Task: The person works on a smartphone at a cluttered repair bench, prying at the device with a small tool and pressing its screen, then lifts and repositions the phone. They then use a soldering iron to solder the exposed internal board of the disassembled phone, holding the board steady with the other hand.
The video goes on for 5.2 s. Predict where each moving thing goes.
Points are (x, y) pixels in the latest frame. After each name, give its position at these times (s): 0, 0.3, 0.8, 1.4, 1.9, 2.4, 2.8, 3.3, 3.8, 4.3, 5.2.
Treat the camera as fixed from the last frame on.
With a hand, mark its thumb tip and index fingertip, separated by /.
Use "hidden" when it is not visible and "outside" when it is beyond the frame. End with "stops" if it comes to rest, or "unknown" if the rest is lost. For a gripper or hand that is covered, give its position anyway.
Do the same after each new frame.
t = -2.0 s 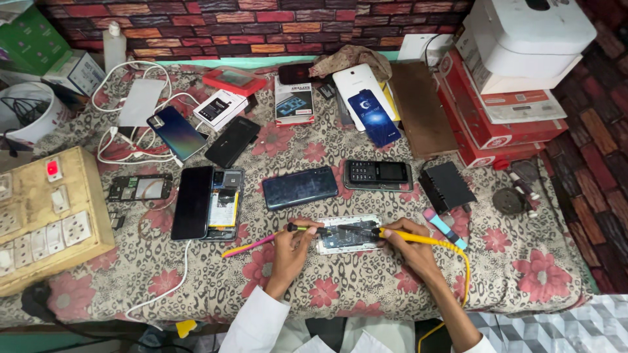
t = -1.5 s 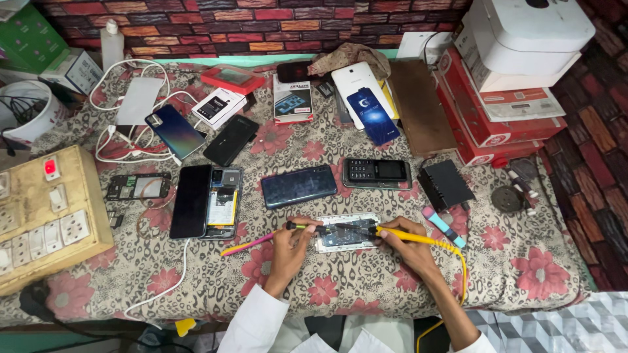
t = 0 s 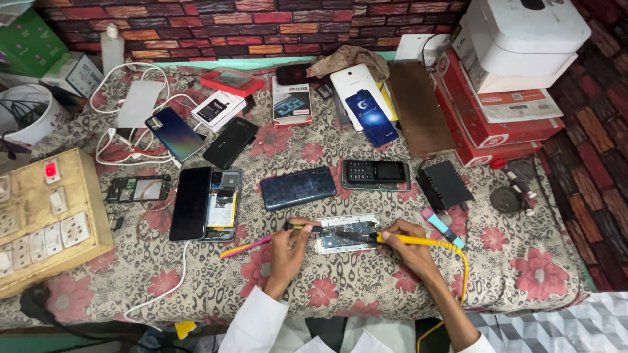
right hand: (385, 235)/(384, 239) (385, 235)/(384, 241) (395, 229)/(396, 238) (395, 227)/(398, 236) (399, 227)/(402, 236) (400, 227)/(404, 236) (396, 229)/(398, 239) stops

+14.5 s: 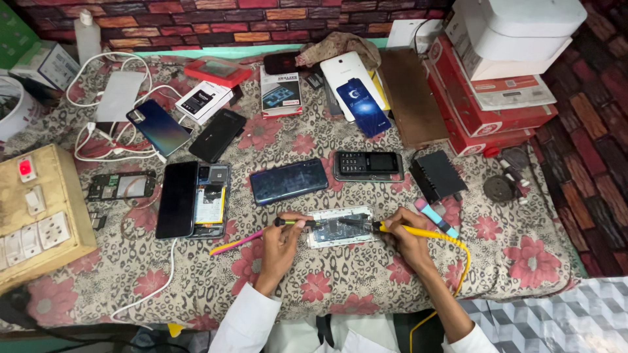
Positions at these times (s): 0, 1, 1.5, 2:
yellow soldering iron: (398, 229) (397, 227) (396, 225) (447, 216)
right hand: (389, 222)/(389, 229) (386, 219)/(387, 226) (383, 218)/(385, 224) (441, 210)/(436, 209)

